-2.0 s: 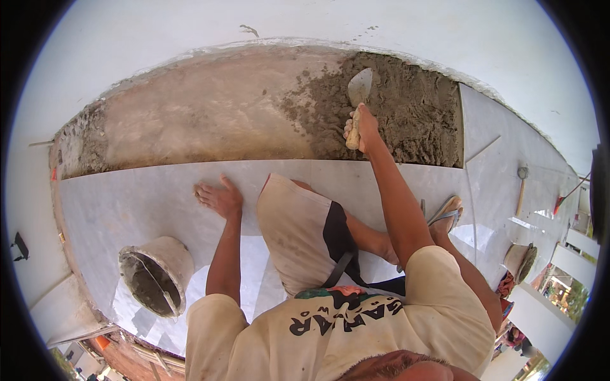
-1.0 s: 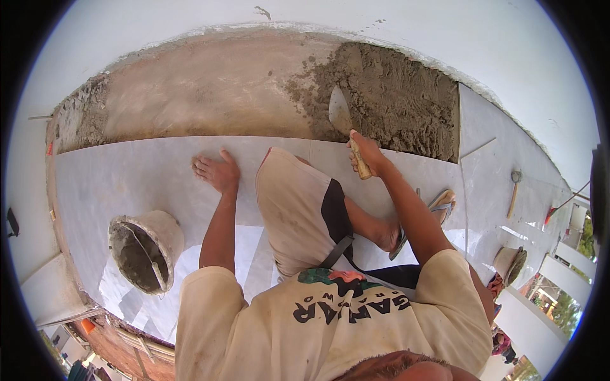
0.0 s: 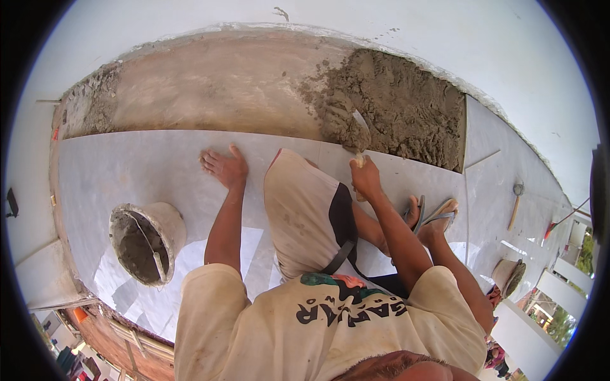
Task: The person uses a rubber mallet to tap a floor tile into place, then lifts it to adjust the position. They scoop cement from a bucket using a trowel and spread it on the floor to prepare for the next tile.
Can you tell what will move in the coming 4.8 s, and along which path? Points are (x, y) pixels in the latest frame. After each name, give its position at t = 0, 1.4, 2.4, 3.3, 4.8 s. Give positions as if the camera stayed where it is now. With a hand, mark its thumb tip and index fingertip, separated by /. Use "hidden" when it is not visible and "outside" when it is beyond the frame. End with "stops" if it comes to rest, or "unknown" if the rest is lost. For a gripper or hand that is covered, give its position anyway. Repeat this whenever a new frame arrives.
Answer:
steel trowel with wooden handle: (358, 141) (364, 84) (354, 78) (421, 91) (450, 108)
left hand: (231, 146)/(205, 149) (230, 147)/(205, 150) (231, 146)/(206, 148) (226, 148)/(202, 150) (218, 147)/(195, 150)
right hand: (353, 158)/(360, 158) (375, 100)/(383, 97) (351, 85)/(354, 92) (429, 104)/(433, 109) (448, 115)/(448, 123)

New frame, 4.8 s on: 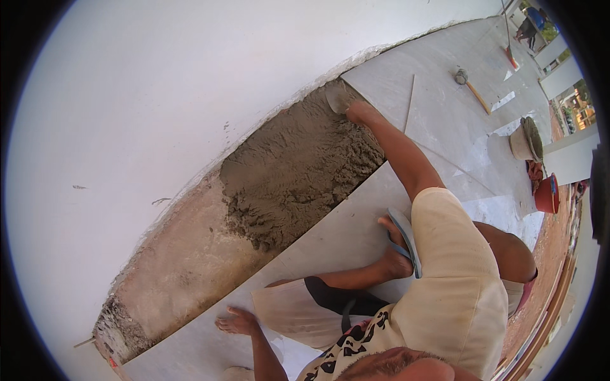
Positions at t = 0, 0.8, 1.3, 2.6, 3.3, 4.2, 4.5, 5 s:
steel trowel with wooden handle: (341, 103) (341, 100) (342, 102) (321, 163) (345, 125) (297, 218) (293, 219) (281, 225)
right hand: (346, 110)/(355, 114) (341, 111)/(343, 110) (344, 114)/(352, 115) (330, 169)/(340, 178) (351, 143)/(361, 132) (324, 228)/(317, 215) (320, 225)/(312, 211) (311, 228)/(300, 217)

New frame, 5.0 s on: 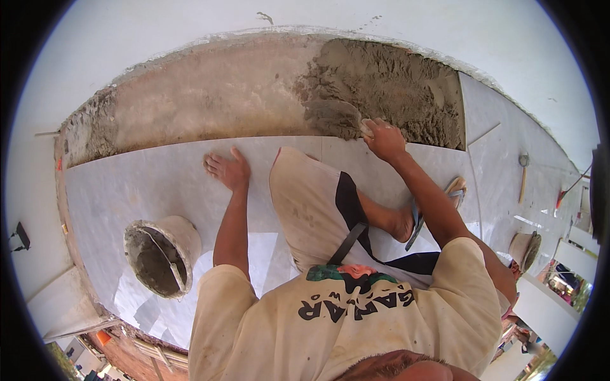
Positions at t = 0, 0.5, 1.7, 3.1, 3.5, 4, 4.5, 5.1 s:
steel trowel with wooden handle: (345, 118) (385, 131) (344, 120) (398, 127) (429, 132) (450, 124) (452, 124) (477, 124)
right hand: (366, 140)/(365, 125) (380, 156)/(385, 157) (366, 142)/(366, 129) (405, 150)/(412, 148) (429, 149)/(433, 152) (449, 142)/(447, 146) (453, 134)/(449, 142) (485, 148)/(489, 140)

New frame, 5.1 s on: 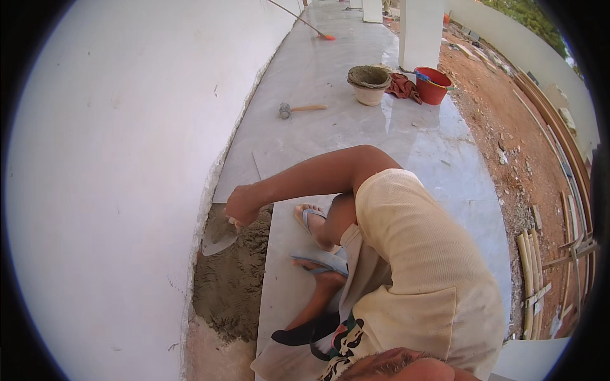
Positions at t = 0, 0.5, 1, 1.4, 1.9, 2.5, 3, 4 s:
steel trowel with wooden handle: (223, 235) (235, 245) (223, 254) (234, 261) (222, 266) (205, 283) (215, 362) outside
left hand: (273, 366)/(270, 377) (282, 368)/(281, 377) (298, 366)/(300, 365) (309, 364)/(310, 353) (318, 369)/(318, 356) outside outside unknown
right hand: (240, 225)/(238, 214) (252, 242)/(255, 231) (242, 247)/(246, 236) (248, 247)/(253, 241) (233, 252)/(241, 245) (214, 265)/(222, 259) (220, 347)/(221, 339) (240, 368)/(235, 362)

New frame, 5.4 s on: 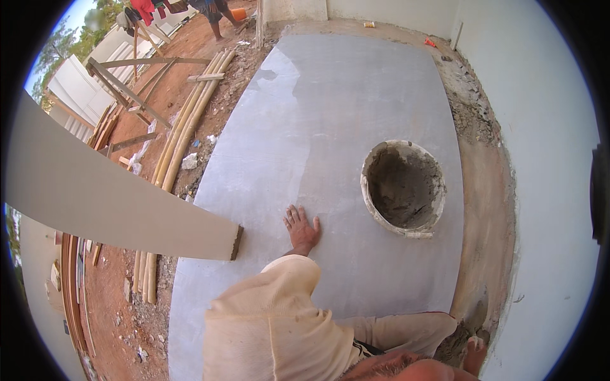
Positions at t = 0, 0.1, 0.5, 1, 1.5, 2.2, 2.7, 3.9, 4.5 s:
steel trowel with wooden handle: (476, 317) (478, 316) (477, 318) (478, 320) (476, 319) (481, 355) (487, 375) outside (480, 342)
right hand: (473, 339)/(472, 344) (473, 339)/(477, 339) (469, 341)/(474, 340) (464, 347)/(474, 341) (467, 345)/(476, 340) (467, 366)/(464, 368) outside outside (472, 349)/(471, 352)

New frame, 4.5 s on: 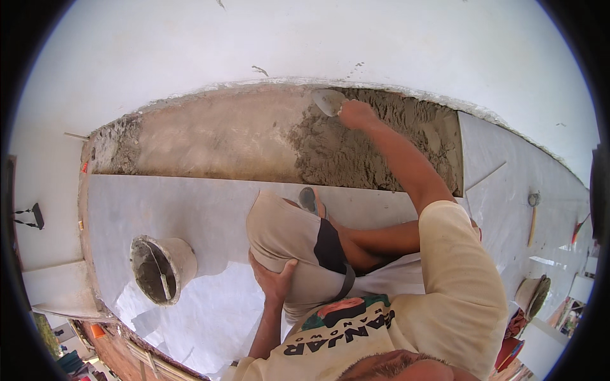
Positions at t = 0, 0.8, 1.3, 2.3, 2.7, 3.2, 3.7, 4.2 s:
steel trowel with wooden handle: (333, 104) (424, 117) (431, 120) (431, 121) (430, 124) (483, 147) (482, 199) (468, 211)
left hand: (294, 261)/(253, 246) (286, 263)/(249, 250) (283, 262)/(248, 250) (280, 258)/(245, 248) (281, 256)/(247, 245) (312, 168)/(288, 148) (421, 115)/(413, 107) (405, 102)/(399, 99)
right hand: (340, 115)/(349, 111) (435, 130)/(437, 127) (439, 131)/(442, 136) (436, 130)/(437, 136) (438, 134)/(441, 143) (478, 173)/(471, 175) (471, 216)/(470, 216) (457, 227)/(456, 227)

